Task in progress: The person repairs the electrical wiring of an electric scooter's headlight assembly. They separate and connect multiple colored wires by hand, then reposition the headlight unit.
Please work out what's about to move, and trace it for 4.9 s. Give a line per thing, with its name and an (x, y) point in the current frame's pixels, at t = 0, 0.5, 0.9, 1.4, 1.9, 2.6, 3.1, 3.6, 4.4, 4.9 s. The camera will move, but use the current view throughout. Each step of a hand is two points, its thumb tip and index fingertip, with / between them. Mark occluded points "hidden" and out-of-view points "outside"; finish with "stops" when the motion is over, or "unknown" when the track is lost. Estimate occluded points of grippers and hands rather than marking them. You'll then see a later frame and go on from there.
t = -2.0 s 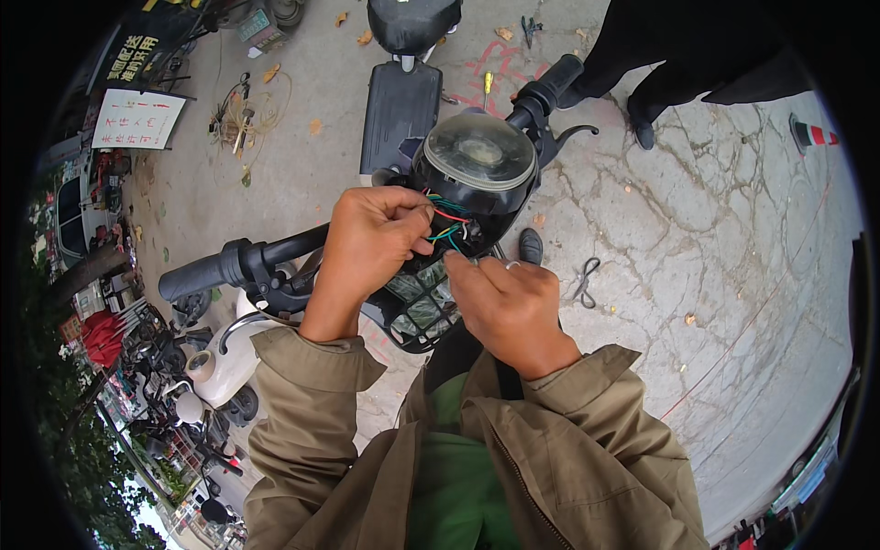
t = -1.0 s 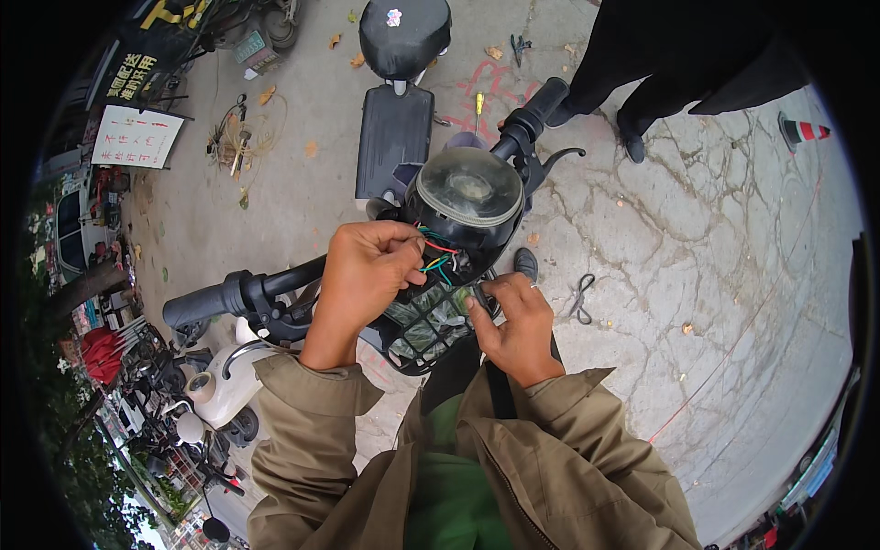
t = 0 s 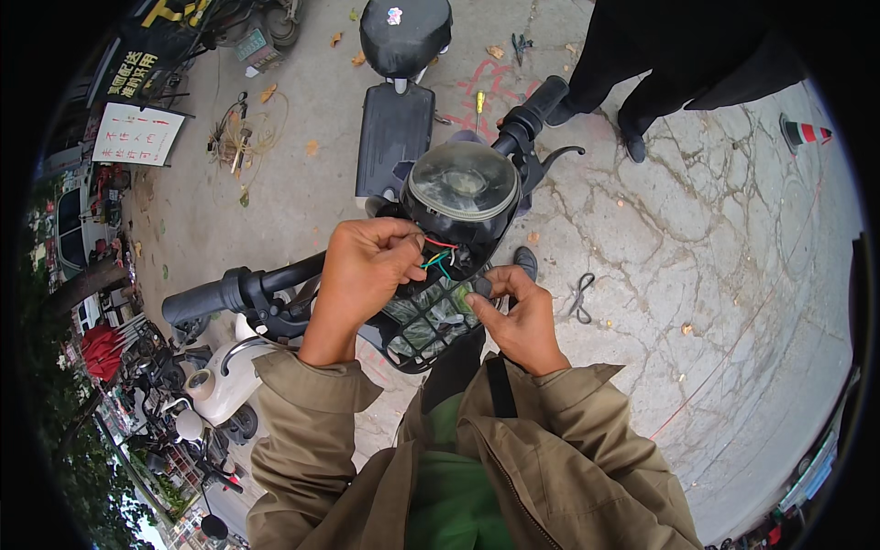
bundle of colored wires: (437, 253) (438, 250) (437, 249) (437, 248) (435, 258) (444, 233) (455, 221) (455, 223) (440, 243) (437, 242)
round black headlight unit: (463, 194) (468, 193) (466, 193) (466, 192) (459, 196) (468, 181) (480, 171) (480, 173) (468, 189) (475, 189)
left hand: (420, 235)/(425, 239) (421, 235)/(426, 237) (420, 237)/(424, 237) (421, 236)/(424, 236) (418, 241)/(425, 248) (428, 221)/(433, 227) (436, 215)/(442, 218) (435, 217)/(441, 219) (422, 236)/(428, 239) (430, 240)/(433, 244)
right hand: (466, 297)/(483, 284) (473, 299)/(485, 284) (474, 300)/(484, 285) (471, 301)/(484, 284) (495, 293)/(507, 270) (524, 287)/(525, 256) (520, 312)/(522, 292) (527, 311)/(529, 292) (454, 291)/(462, 271) (444, 276)/(450, 244)

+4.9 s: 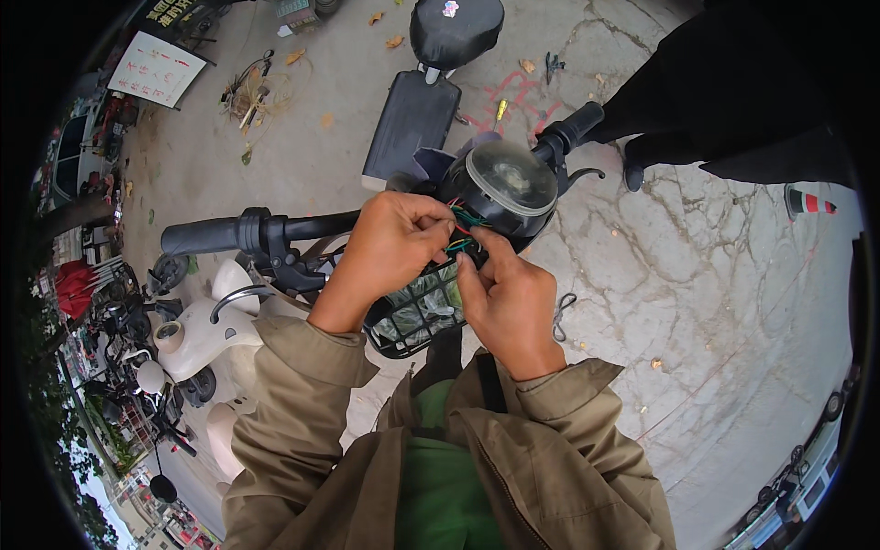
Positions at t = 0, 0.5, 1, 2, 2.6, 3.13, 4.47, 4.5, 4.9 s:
left hand: (453, 225)/(454, 230) (452, 227)/(456, 231) (451, 229)/(454, 231) (455, 226)/(459, 228) (452, 222)/(454, 225) (445, 216)/(447, 223) (420, 211)/(419, 211) (419, 210)/(419, 209) (419, 203)/(413, 204)
right hand: (462, 262)/(473, 232) (483, 260)/(488, 246) (490, 272)/(497, 257) (496, 286)/(504, 269) (471, 276)/(482, 239) (460, 241)/(465, 222) (486, 238)/(501, 246) stops

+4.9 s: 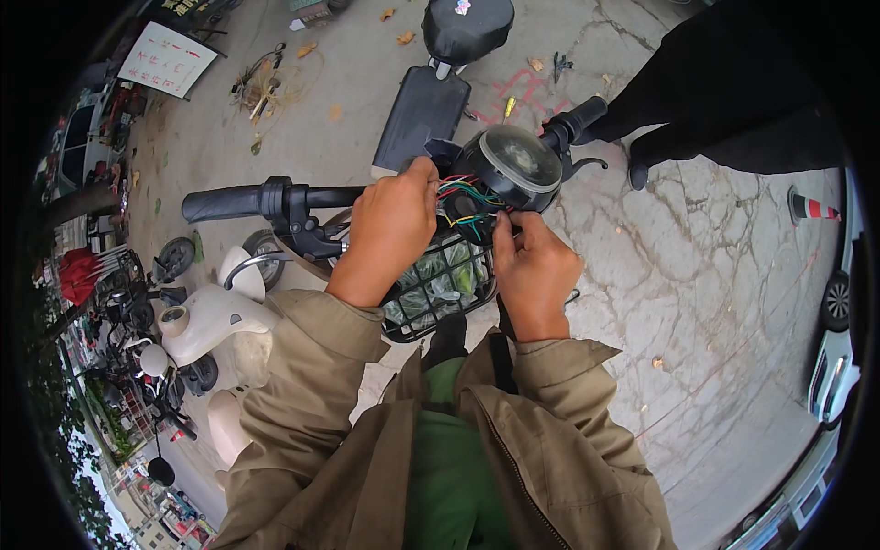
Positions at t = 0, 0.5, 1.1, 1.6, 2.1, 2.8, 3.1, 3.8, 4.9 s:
left hand: (431, 184)/(426, 185) (441, 194)/(441, 179) (421, 364)/(418, 362) (449, 433)/(448, 430) (456, 451)/(452, 450) (442, 417)/(438, 413) (438, 415)/(433, 413) (545, 367)/(536, 366) (609, 175)/(606, 190)
right hand: (499, 218)/(510, 226) (497, 230)/(510, 227) (490, 345)/(496, 341) (450, 380)/(452, 374) (495, 420)/(497, 416) (552, 421)/(566, 421) (585, 403)/(597, 408) (736, 286)/(738, 307) (610, 39)/(623, 51)

